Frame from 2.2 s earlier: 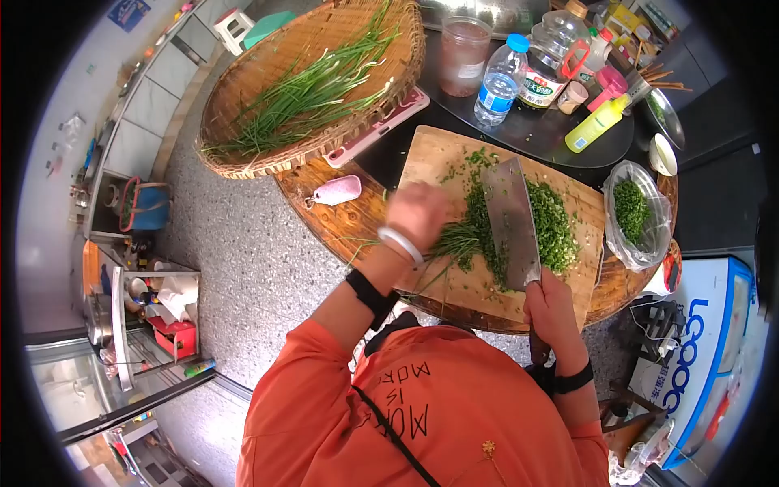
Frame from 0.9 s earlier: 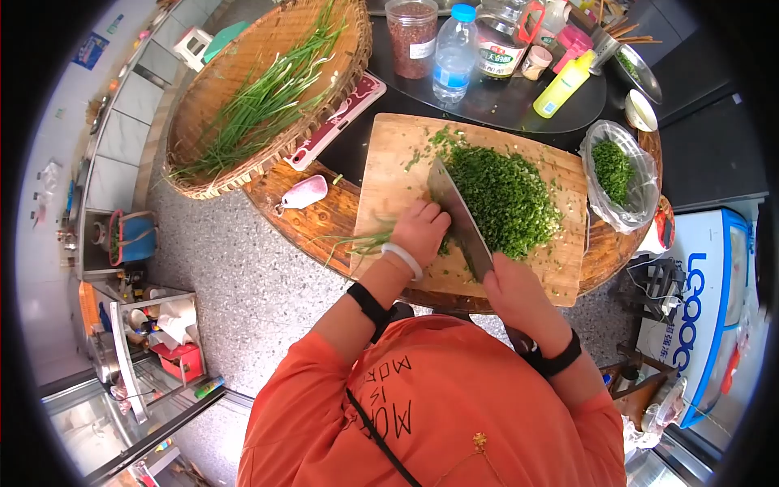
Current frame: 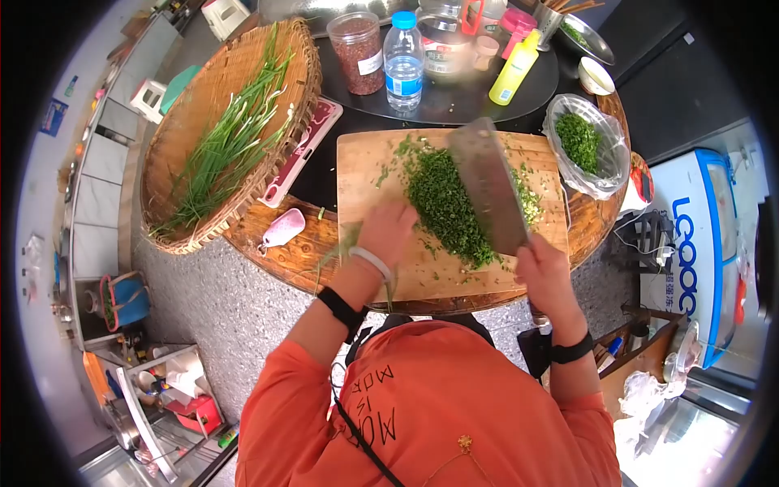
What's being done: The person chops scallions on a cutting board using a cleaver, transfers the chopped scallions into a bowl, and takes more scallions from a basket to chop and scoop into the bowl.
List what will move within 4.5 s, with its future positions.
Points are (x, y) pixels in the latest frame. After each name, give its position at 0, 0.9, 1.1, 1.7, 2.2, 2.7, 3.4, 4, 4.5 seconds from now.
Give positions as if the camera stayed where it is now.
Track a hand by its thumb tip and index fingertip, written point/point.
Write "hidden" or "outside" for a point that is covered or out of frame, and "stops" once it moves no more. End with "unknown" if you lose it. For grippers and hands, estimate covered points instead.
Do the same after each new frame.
steel cleaver: (489, 186) (553, 201) (536, 206) (550, 215) (613, 193) (643, 179) (647, 195) (536, 167) (507, 200)
small bunch of short scallion leaves: (358, 246) (374, 224) stops
pile of chopped scallions: (453, 205) (453, 205) (453, 188) (483, 187) (578, 156) (584, 136) stops
left hand: (410, 229)/(410, 214) (477, 228)/(440, 221) (498, 210)/(460, 205) (540, 207)/(513, 190) (611, 158)/(594, 130) (626, 181)/(634, 169) (597, 147)/(597, 130) (477, 180)/(439, 149) (495, 183)/(470, 160)
right hand: (518, 253)/(518, 256) (576, 230)/(569, 234) (555, 238)/(551, 245) (563, 248)/(559, 256) (616, 213)/(612, 214) (646, 185)/(641, 189) (673, 240)/(664, 239) (563, 196)/(559, 199) (526, 228)/(528, 235)

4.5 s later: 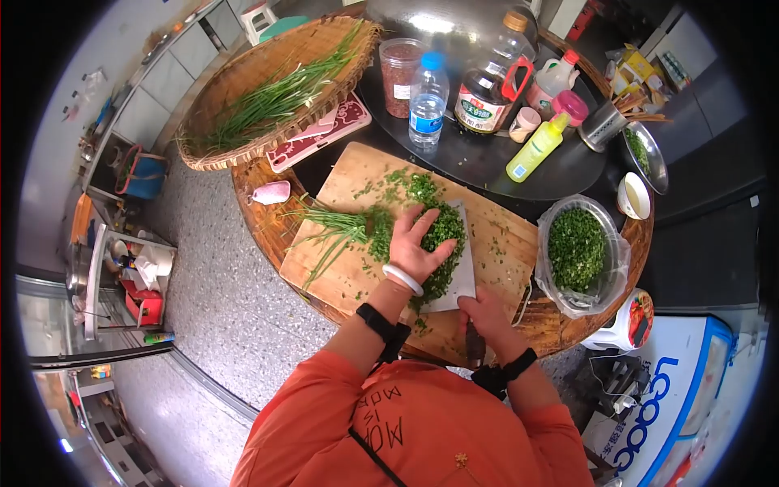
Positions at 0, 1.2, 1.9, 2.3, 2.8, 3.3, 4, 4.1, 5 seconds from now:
steel cleaver: (458, 265) (618, 309) (612, 322) (561, 276) (466, 196) (413, 222) (432, 254) (426, 262) (611, 289)
left hand: (451, 243)/(437, 211) (604, 297)/(619, 292) (552, 202)/(550, 200) (397, 180)/(409, 169) (337, 221)/(346, 215) (429, 323)/(438, 301) (406, 252)/(376, 232) (408, 253)/(382, 232) (606, 266)/(608, 247)
right hand: (461, 299)/(461, 307) (614, 325)/(610, 323) (620, 381)/(613, 373) (580, 345)/(571, 334) (496, 242)/(495, 233) (472, 253)/(473, 247) (459, 295)/(460, 299) (450, 307)/(451, 311) (594, 326)/(593, 326)

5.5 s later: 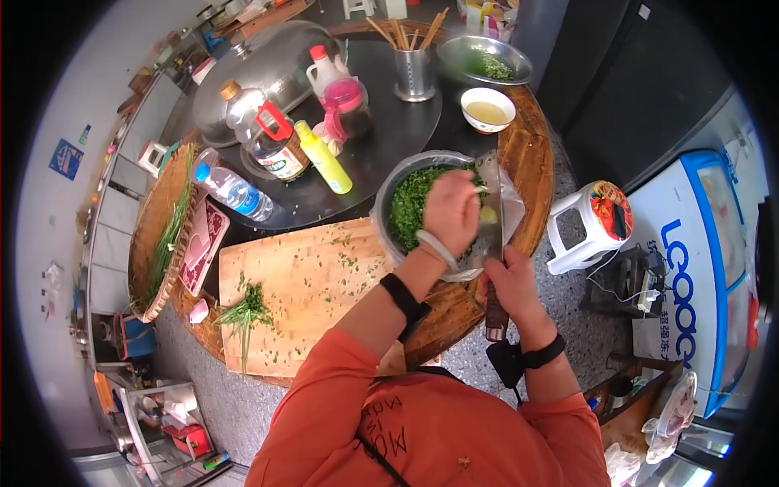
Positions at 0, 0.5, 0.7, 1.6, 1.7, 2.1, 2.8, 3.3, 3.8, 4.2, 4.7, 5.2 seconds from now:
steel cleaver: (491, 213) (497, 215) (483, 218) (342, 283) (342, 281) (367, 275) (503, 210) (502, 234) (512, 227) (417, 236) (347, 283) (335, 278)
small bunch of short scallion leaves: (243, 313) (243, 313) (243, 313) (266, 299) (288, 294) (286, 305) stops
left hand: (473, 197)/(474, 191) (473, 205)/(475, 197) (433, 204)/(436, 198) (262, 306)/(261, 295) (285, 302)/(284, 290) (338, 250)/(336, 239) (441, 211)/(442, 206) (482, 264)/(500, 203) (452, 250)/(455, 194) (315, 239)/(319, 239) (259, 287)/(265, 298) (407, 181)/(424, 191)
right hand: (490, 263)/(486, 266) (501, 269)/(496, 272) (504, 269)/(502, 272) (375, 325)/(373, 328) (372, 324)/(371, 326) (395, 330)/(392, 333) (511, 266)/(508, 269) (521, 263)/(515, 242) (572, 258)/(568, 246) (457, 309)/(452, 301) (369, 320)/(382, 317) (388, 233)/(391, 208)

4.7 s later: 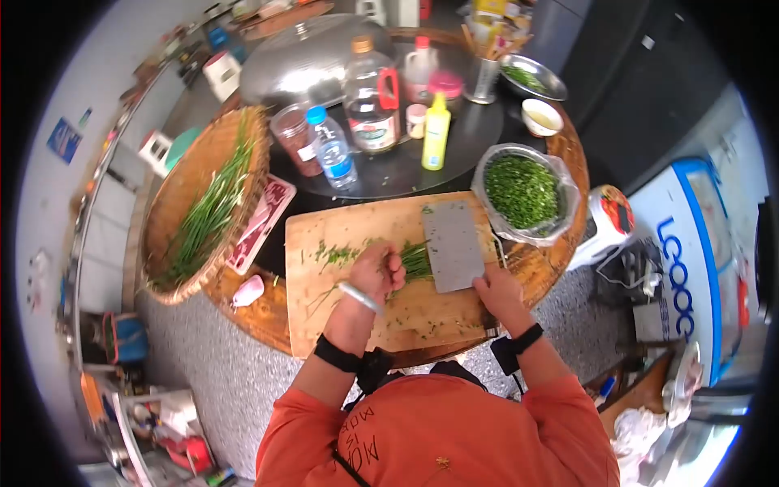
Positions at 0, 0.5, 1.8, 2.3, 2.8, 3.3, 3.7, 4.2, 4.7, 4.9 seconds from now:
bunch of long whole scallions: (212, 215) (212, 215) (212, 215) (212, 215) (212, 215) (212, 215) (212, 215) (214, 209) (209, 196) (200, 208)
left hand: (384, 240)/(392, 251) (510, 160)/(523, 169) (171, 268)/(175, 266) (156, 255)/(159, 255) (144, 228)/(147, 232) (121, 252)/(126, 255) (210, 225)/(216, 214) (217, 167)/(219, 165) (194, 149)/(198, 151) (246, 152)/(238, 137)
right hand: (478, 280)/(486, 278) (524, 191)/(521, 173) (215, 262)/(203, 249) (218, 250)/(209, 240) (201, 249)/(196, 239) (182, 238)/(183, 235) (229, 212)/(230, 196) (236, 237)/(236, 227) (244, 239)/(249, 235) (238, 246)/(242, 242)

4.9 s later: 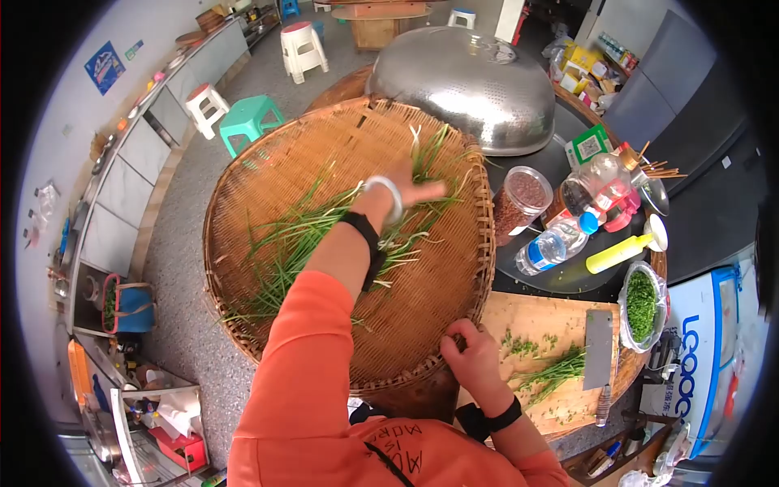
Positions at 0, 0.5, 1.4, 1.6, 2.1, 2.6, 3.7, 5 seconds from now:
bunch of long whole scallions: (331, 237) (328, 239) (348, 251) (348, 261) (351, 218) (296, 277) (297, 240) (553, 300)
left hand: (436, 192)/(410, 157) (440, 201)/(431, 194) (370, 209)/(339, 185) (385, 288)/(390, 229) (373, 217)/(367, 200) (313, 314)/(334, 265) (336, 244)/(330, 222) (592, 321)/(596, 308)
right hand: (445, 339)/(452, 336) (449, 334)/(455, 331) (445, 343)/(452, 340) (445, 340)/(453, 336) (446, 341)/(453, 337) (449, 337)/(454, 332) (449, 338)/(455, 334) (581, 408)/(592, 388)

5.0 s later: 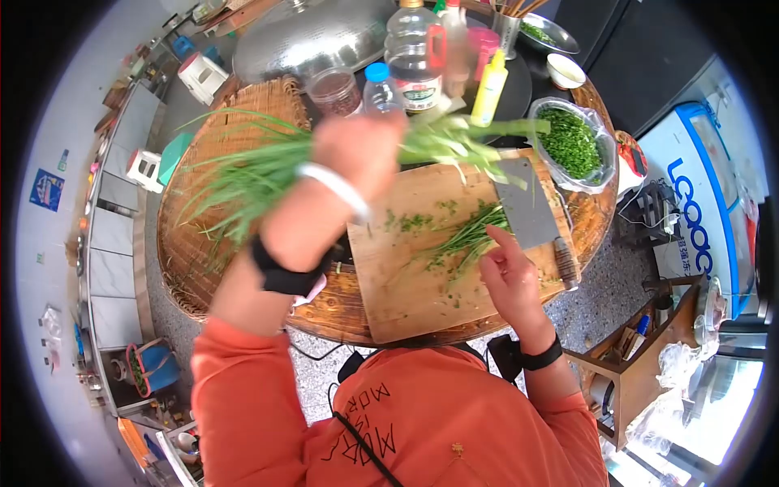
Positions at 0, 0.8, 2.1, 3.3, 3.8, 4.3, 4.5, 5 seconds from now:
bunch of long whole scallions: (353, 152) (394, 221) stops
left hand: (382, 145)/(383, 132) (240, 194)/(244, 166) (217, 231)/(218, 224) (192, 217)/(195, 214) (206, 143)/(211, 144) (277, 131)/(276, 126) (289, 134)/(287, 130) (208, 221)/(207, 209)
right hand: (483, 261)/(488, 232) (462, 251)/(460, 238) (284, 236)/(281, 221) (293, 242)/(289, 223) (299, 243)/(294, 220) (305, 239)/(298, 215) (305, 234)/(300, 211) (301, 233)/(295, 214)

